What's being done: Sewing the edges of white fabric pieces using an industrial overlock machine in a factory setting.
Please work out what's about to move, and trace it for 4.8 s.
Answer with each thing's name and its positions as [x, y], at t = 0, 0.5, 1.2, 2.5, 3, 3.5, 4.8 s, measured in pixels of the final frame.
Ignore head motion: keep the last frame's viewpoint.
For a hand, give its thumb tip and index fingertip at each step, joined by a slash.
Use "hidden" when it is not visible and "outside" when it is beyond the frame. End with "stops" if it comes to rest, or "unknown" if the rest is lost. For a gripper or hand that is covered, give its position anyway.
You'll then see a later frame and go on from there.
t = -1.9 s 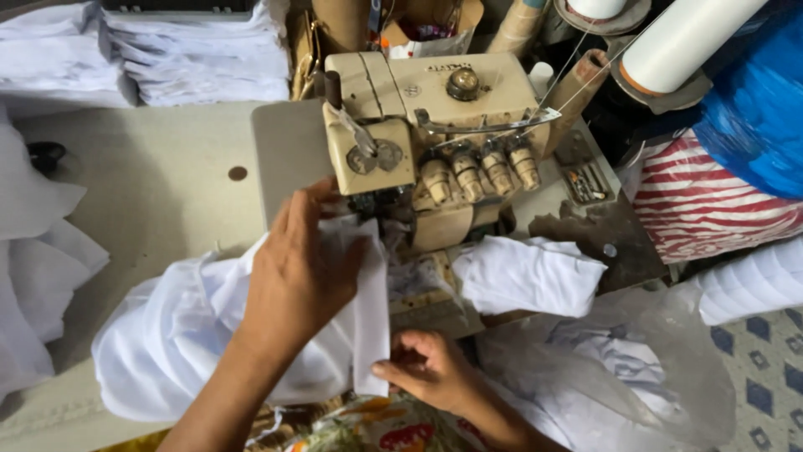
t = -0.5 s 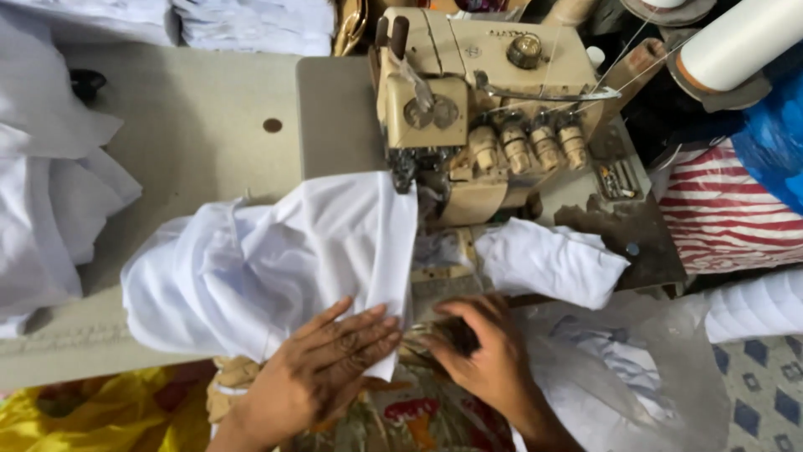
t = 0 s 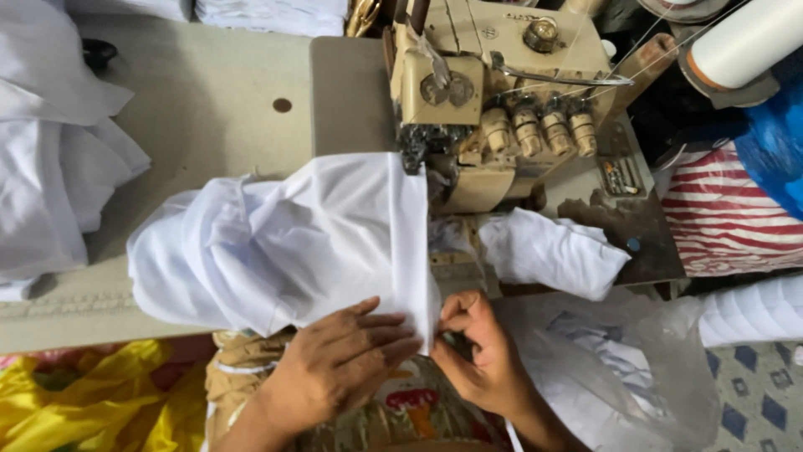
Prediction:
white fabric garment piece: [282, 251] [290, 242] [273, 233] [218, 211] [255, 252] [307, 290] [419, 309]
left hand: [402, 367]/[419, 345] [400, 370]/[419, 355] [401, 257]/[429, 230] [341, 251]/[361, 233] [387, 267]/[386, 245] [212, 280]/[232, 238] outside
right hand: [432, 342]/[446, 320] [435, 340]/[420, 340] [433, 374]/[415, 365] [502, 260]/[487, 264] [441, 242]/[446, 245] [584, 270]/[613, 213] [437, 251]/[433, 241]

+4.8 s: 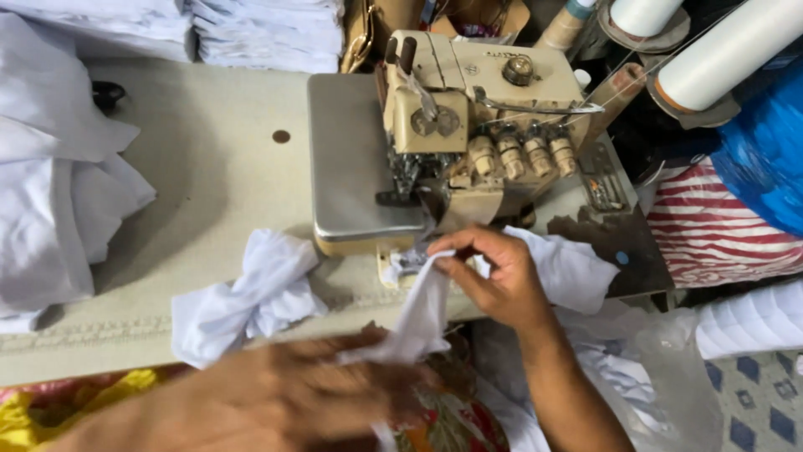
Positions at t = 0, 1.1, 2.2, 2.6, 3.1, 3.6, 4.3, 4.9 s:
white fabric garment piece: [417, 320] [397, 287] [383, 288] [382, 298] [372, 321] [381, 319] [386, 316] [387, 294]
left hand: outside [387, 256]/[370, 252] [342, 377]/[337, 349] [345, 418]/[326, 423] outside/[335, 442] [354, 422]/[365, 382] [385, 413]/[384, 401] [412, 419]/[422, 397]
right hand: [433, 266]/[428, 257] [437, 239]/[431, 235] [419, 359]/[416, 340] [439, 375]/[441, 371] [381, 403]/[382, 362] [460, 382]/[451, 377] [436, 362]/[438, 335] [426, 365]/[416, 362]

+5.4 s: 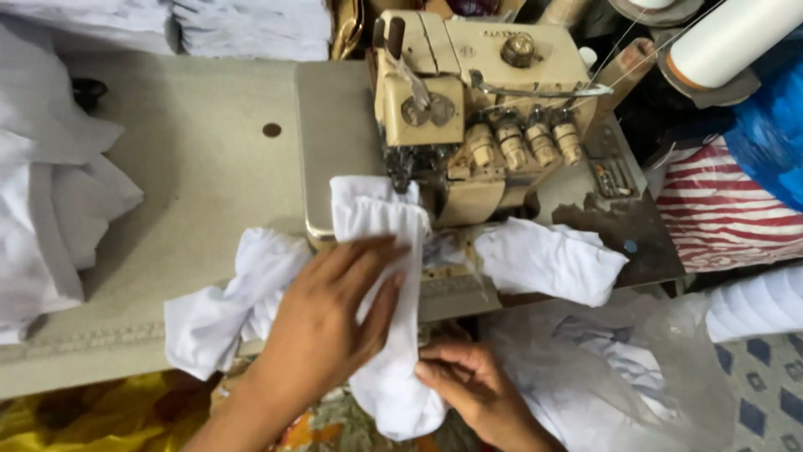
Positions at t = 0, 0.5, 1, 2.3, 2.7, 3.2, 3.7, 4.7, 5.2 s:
white fabric garment piece: [391, 314] [390, 306] [380, 253] [384, 223] [384, 227] [375, 225] [367, 209] [258, 252] [354, 275]
left hand: [405, 275]/[410, 241] [419, 256]/[410, 204] [360, 158]/[359, 129] [469, 382]/[503, 366] [429, 272]/[463, 306] [335, 241]/[326, 210] [315, 189]/[312, 149] [288, 359]/[298, 344] [385, 342]/[418, 325]
right hand: [418, 372]/[407, 364] [417, 353]/[407, 352] [417, 239]/[416, 242] [503, 338]/[497, 284] [535, 310]/[556, 247] [469, 370]/[458, 360] [438, 348]/[428, 338] [397, 301]/[392, 231] [528, 236]/[526, 231]

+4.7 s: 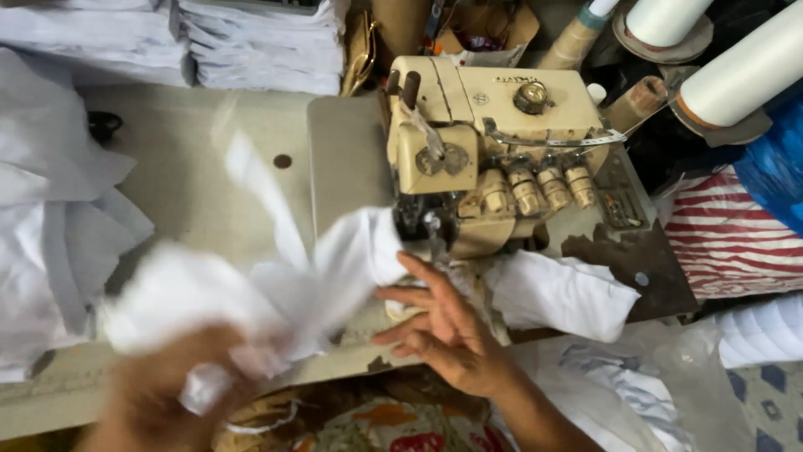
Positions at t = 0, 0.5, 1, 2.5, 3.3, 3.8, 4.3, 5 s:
white fabric garment piece: [270, 289] [362, 303] hidden hidden hidden hidden hidden hidden
white fabric garment piece: [290, 339] [290, 339] [242, 351] [321, 377] [288, 340] [320, 313] [284, 307] [303, 293]
left hand: [297, 399]/[307, 383] [393, 378]/[427, 361] [233, 363]/[213, 367] [217, 334]/[202, 282] [89, 284]/[86, 266] [376, 215]/[355, 164] [408, 239]/[399, 206] [506, 306]/[512, 306]
right hand: [406, 338]/[402, 265] [536, 265]/[535, 260] unknown

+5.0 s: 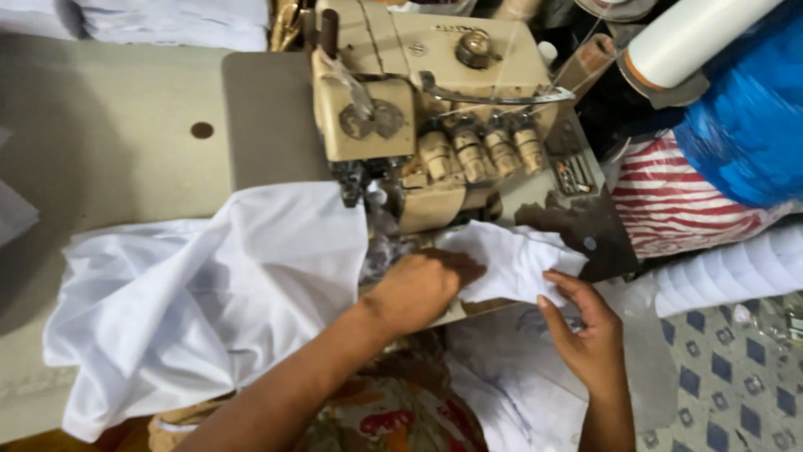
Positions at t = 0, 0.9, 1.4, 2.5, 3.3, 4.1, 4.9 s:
white fabric garment piece: [213, 295] [213, 295] [213, 295] [213, 295] [213, 295] [164, 306] [206, 300]
folded white cuff strip: hidden [516, 260] [577, 239] [521, 273] [402, 294] [353, 293] [354, 297]
left hand: [451, 285]/[457, 283] [470, 266]/[484, 245] [486, 267]/[514, 263] [447, 286]/[482, 253] [362, 246]/[381, 212] [352, 223]/[353, 213] [331, 341]/[361, 308]
right hand: [542, 299]/[546, 276] [538, 281]/[553, 268] [621, 262]/[631, 251] [593, 289]/[575, 287] [417, 362]/[423, 331] [348, 379]/[355, 375] [366, 389]/[393, 311]

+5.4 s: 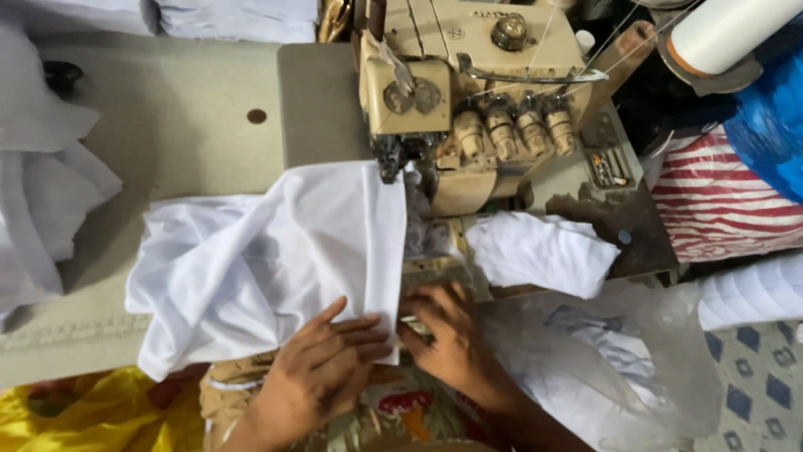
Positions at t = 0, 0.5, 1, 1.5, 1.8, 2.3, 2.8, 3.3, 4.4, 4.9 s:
white fabric garment piece: [270, 264] [281, 265] [277, 251] [258, 271] [277, 246] [300, 212] [323, 242] [333, 249] [301, 285] [309, 295]
folded white cuff strip: [384, 261] [396, 265] [395, 267] [392, 276] [389, 231] [354, 139] hidden hidden hidden hidden
left hand: [372, 362]/[389, 352] [398, 382]/[410, 360] [341, 297]/[354, 314] [382, 258]/[403, 246] [388, 352]/[411, 281] [340, 172]/[369, 183] [330, 234]/[324, 233] [365, 233]/[382, 188] [334, 224]/[325, 220] [340, 188]/[314, 145]
right hand: [402, 321]/[403, 314] [427, 358]/[441, 338] [408, 353]/[390, 351] [403, 393]/[383, 382] [399, 314]/[389, 314] [392, 241]/[396, 228] unknown

